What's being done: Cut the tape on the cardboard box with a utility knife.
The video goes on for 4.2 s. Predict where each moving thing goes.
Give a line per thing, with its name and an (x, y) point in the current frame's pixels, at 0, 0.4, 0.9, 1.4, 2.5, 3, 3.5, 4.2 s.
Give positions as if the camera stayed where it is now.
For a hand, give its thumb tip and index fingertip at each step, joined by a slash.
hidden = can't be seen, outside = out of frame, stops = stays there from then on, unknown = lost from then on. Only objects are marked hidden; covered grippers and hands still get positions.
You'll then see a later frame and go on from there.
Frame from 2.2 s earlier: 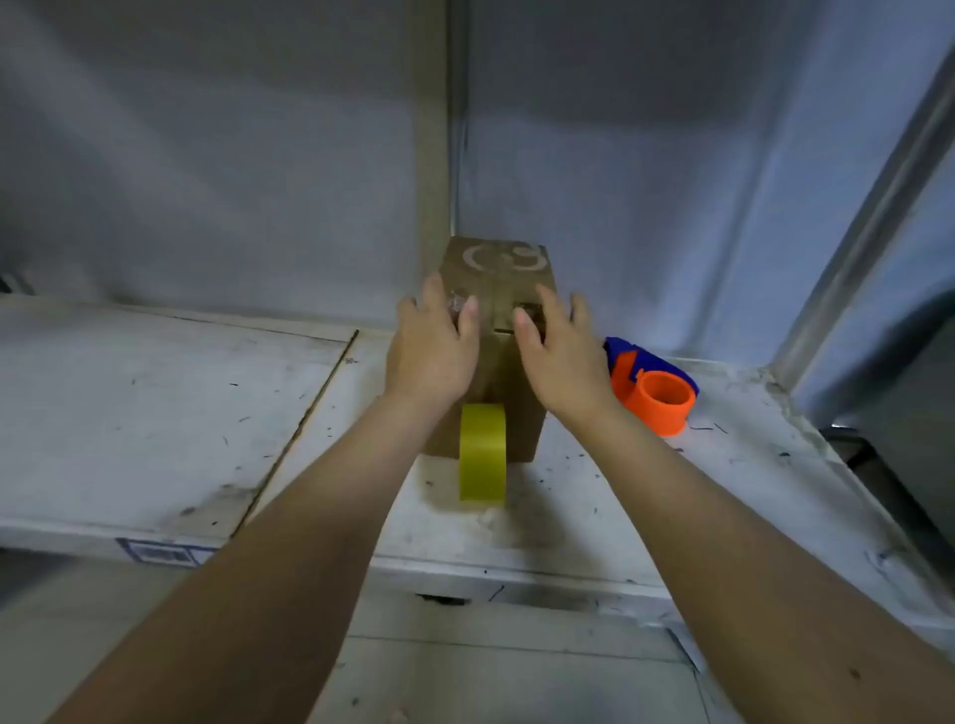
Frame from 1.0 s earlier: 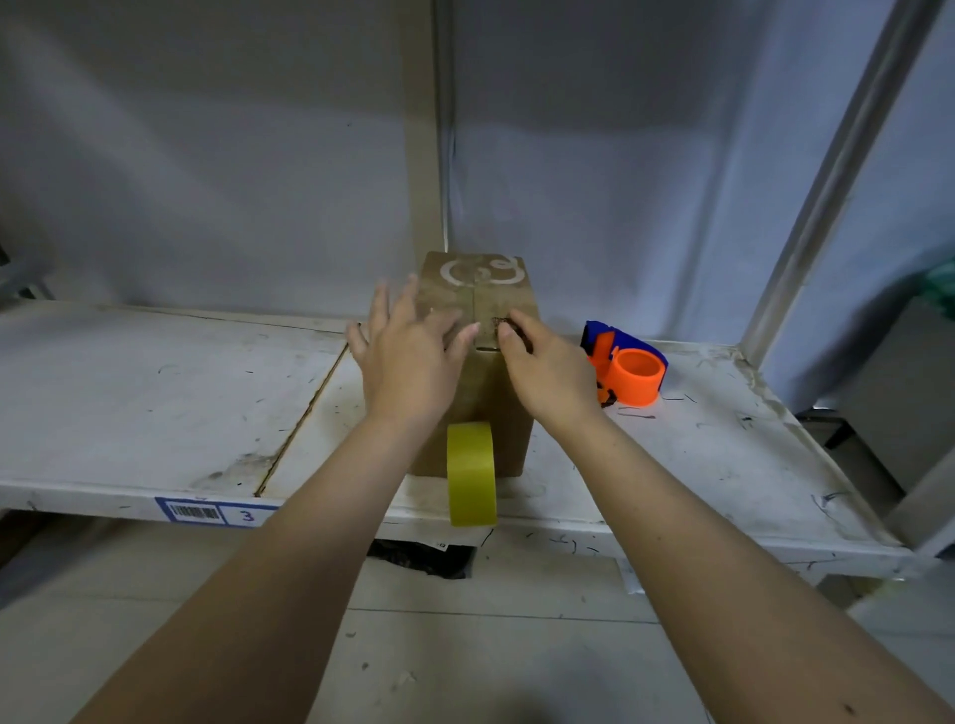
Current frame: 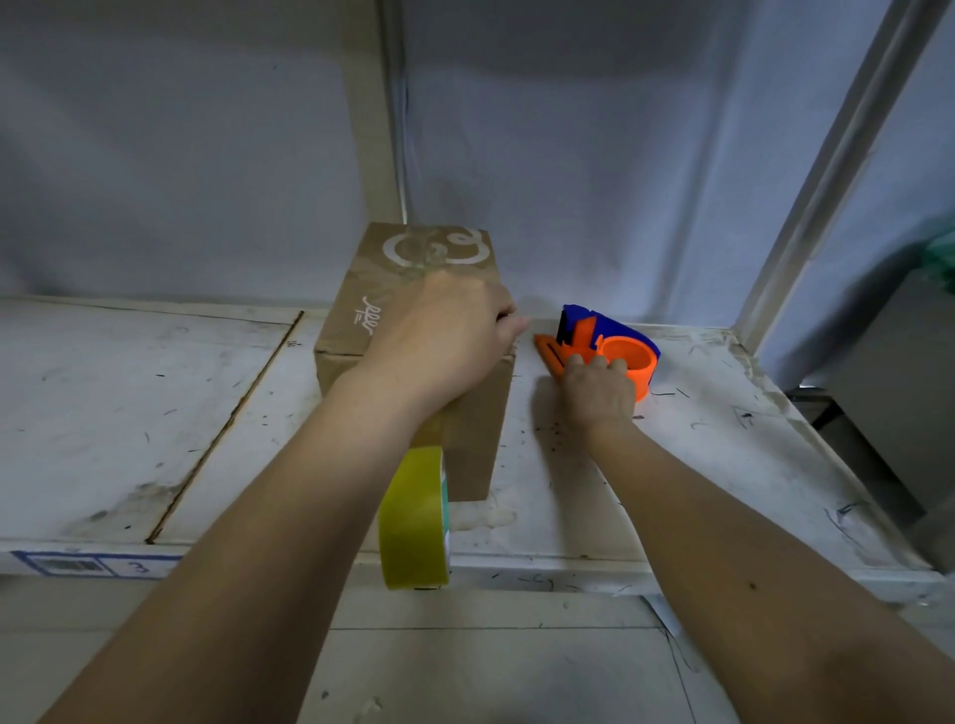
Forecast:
orange utility knife: (555, 360) (556, 375) (640, 405) hidden (380, 557) (359, 486) (474, 718) (430, 594)
brown cardboard box: (424, 358) (420, 358) (416, 370) (411, 378) (420, 390) stops
left hand: (529, 304)/(501, 335) (519, 315)/(496, 339) (480, 348)/(475, 362) (437, 364)/(448, 367) (426, 459)/(394, 439) (433, 470)/(428, 468) (425, 445)/(418, 446) (427, 431)/(418, 437)
right hand: (570, 381)/(574, 361) (561, 397)/(572, 378) (566, 406)/(556, 385) (558, 393)/(524, 396) (454, 376)/(466, 365) (440, 376)/(459, 360) (508, 437)/(519, 418) (477, 419)/(491, 382)

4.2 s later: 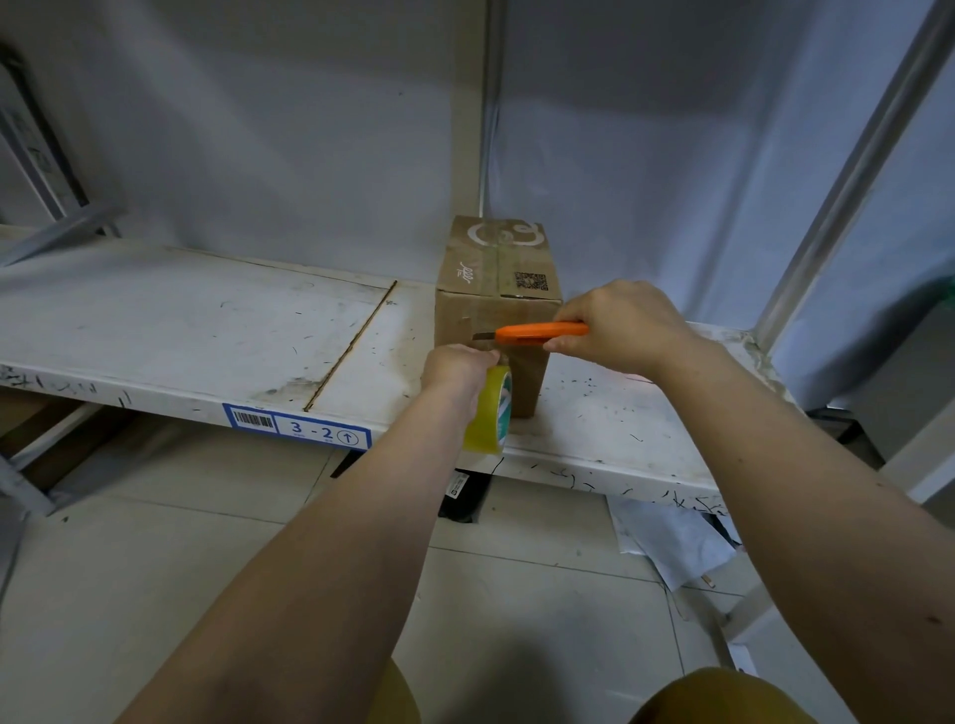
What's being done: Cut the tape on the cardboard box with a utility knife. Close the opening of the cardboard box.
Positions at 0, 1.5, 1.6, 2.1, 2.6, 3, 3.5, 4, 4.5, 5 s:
yellowish tape roll: (489, 408) (509, 415) (513, 413) (520, 420) (488, 435) (430, 407) (372, 379) (383, 378) stops
orange utility knife: (540, 331) (605, 308) (609, 310) (615, 325) (611, 348) (604, 376) (584, 390) (584, 389) (597, 416) (597, 416)
left hand: (503, 349)/(494, 357) (511, 346)/(505, 358) (514, 344)/(507, 355) (524, 359)/(517, 365) (491, 371)/(479, 376) (428, 372)/(411, 370) (412, 389)/(408, 377) (422, 403)/(407, 327) (515, 291)/(473, 246) (499, 325)/(472, 270)
right hand: (541, 334)/(550, 319) (601, 304)/(597, 333) (606, 305)/(598, 332) (611, 321)/(599, 334) (606, 342)/(595, 346) (598, 359)/(594, 380) (593, 397)/(596, 421) (605, 381)/(614, 387) (537, 301)/(544, 272) (509, 313)/(547, 293)

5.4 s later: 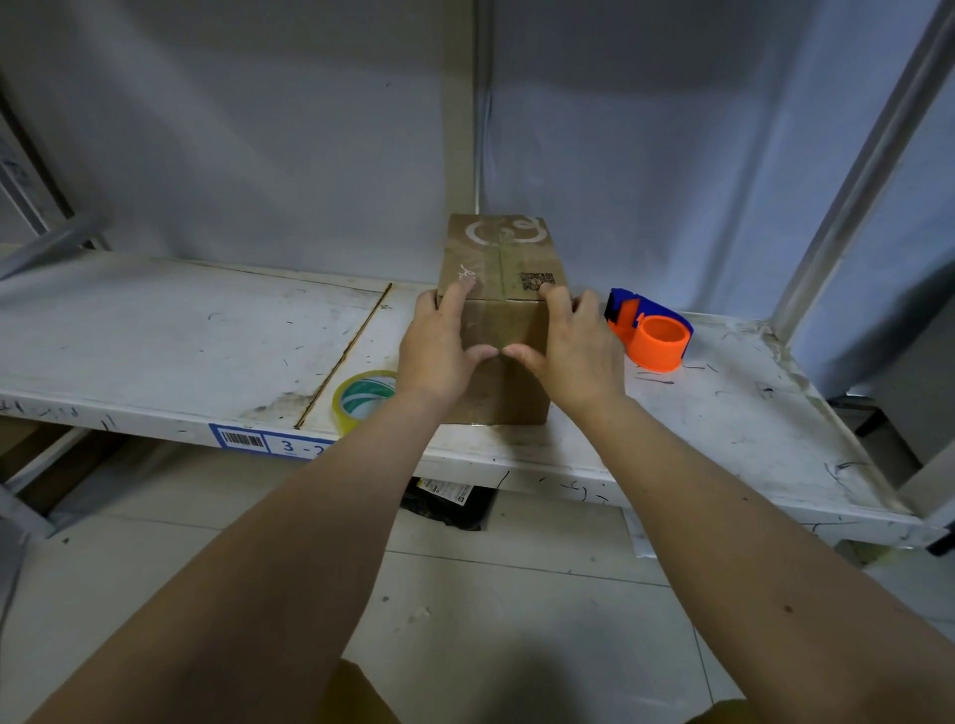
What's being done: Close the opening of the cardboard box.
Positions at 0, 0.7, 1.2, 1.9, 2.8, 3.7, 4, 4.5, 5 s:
yellowish tape roll: (366, 403) (366, 403) (366, 403) (366, 403) (366, 403) (395, 385) (430, 388) (476, 415) (496, 425)
brown cardboard box: (500, 318) (501, 316) (503, 316) (501, 305) (506, 284) stops
left hand: (495, 341)/(469, 273) (498, 328)/(472, 279) (478, 281)/(474, 291) (480, 308)/(461, 259) (411, 305)/(412, 310) (416, 376)/(373, 333) (447, 364)/(406, 319) (490, 360)/(461, 323) (507, 357)/(472, 318)
right hand: (509, 341)/(548, 292) (509, 318)/(552, 303) (532, 291)/(562, 303) (523, 329)/(549, 271) (533, 325)/(564, 267) (466, 362)/(476, 342) (484, 330)/(466, 337) (506, 313)/(502, 323) (519, 313)/(519, 324)

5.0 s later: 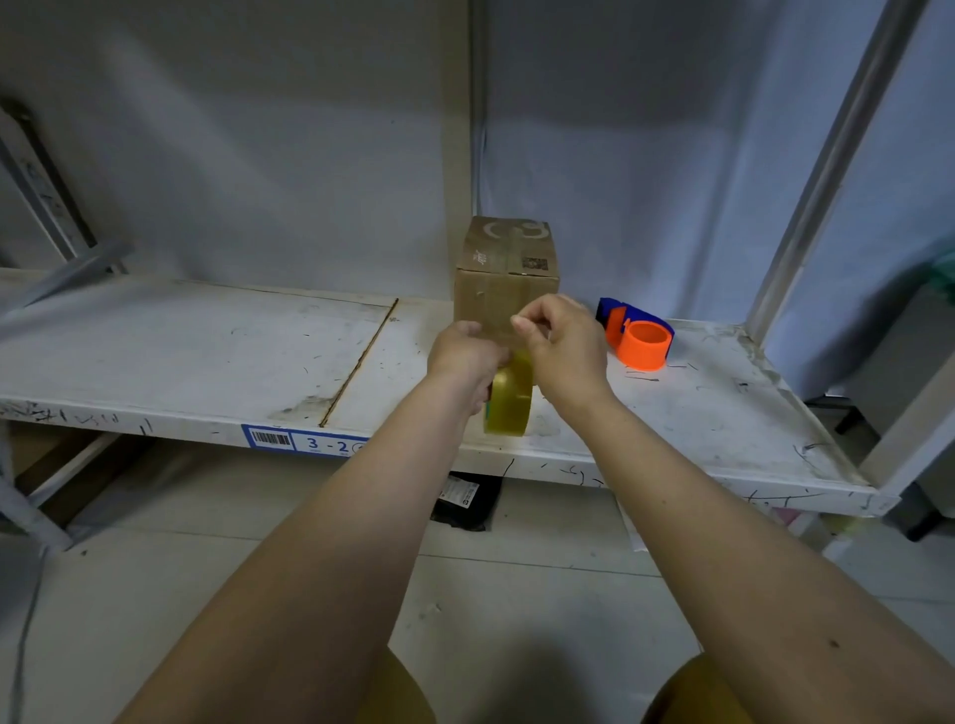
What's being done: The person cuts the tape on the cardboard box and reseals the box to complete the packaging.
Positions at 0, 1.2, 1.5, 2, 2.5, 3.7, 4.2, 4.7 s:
yellowish tape roll: (509, 393) (519, 392) (515, 387) (515, 390) (520, 392) (531, 391) (542, 358) (525, 353)
left hand: (511, 353)/(478, 322) (515, 307)/(494, 283) (513, 301)/(501, 279) (514, 298)/(501, 283) (528, 308)/(534, 315) (517, 324)/(510, 345) (559, 354)/(548, 344) (525, 319)/(514, 330)
right hand: (521, 314)/(520, 323) (535, 327)/(546, 320) (539, 324)/(526, 309) (533, 319)/(526, 319) (523, 322)/(523, 332) (523, 313)/(522, 319) (555, 299)/(560, 303) (581, 312)/(559, 320)

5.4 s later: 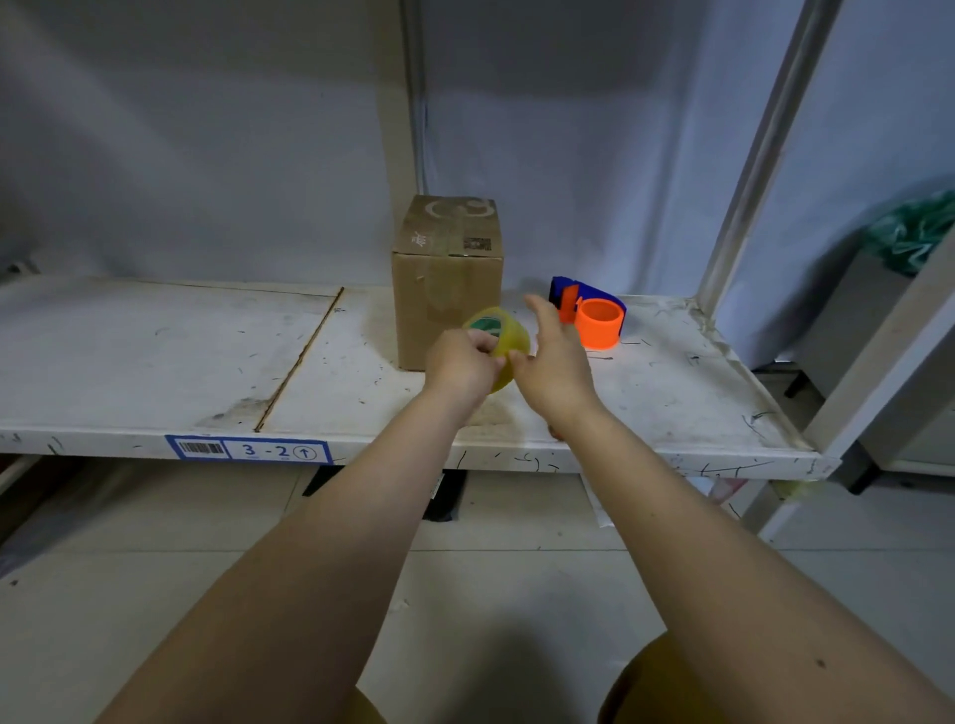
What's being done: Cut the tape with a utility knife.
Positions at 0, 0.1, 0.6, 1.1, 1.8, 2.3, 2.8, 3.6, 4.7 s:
yellowish tape roll: (495, 345) (514, 347) (556, 307) (529, 307) (525, 315) stops
orange utility knife: (555, 431) (555, 431) (555, 431) (555, 431) (555, 431) (552, 369) (552, 354) (542, 355) (533, 354)
left hand: (502, 359)/(500, 342) (510, 359)/(524, 345) (550, 327)/(565, 310) (522, 339)/(515, 302) (519, 363)/(517, 348) (510, 384)/(510, 374) (530, 363)/(537, 345) (527, 332)/(545, 354) (524, 326)/(538, 344)
right hand: (515, 349)/(525, 296) (533, 360)/(513, 312) (570, 330)/(562, 322) (546, 322)/(536, 321) (536, 346)/(557, 356) (554, 388)/(560, 394) (550, 342)/(539, 362) (530, 363)/(520, 361) (530, 357)/(525, 370)

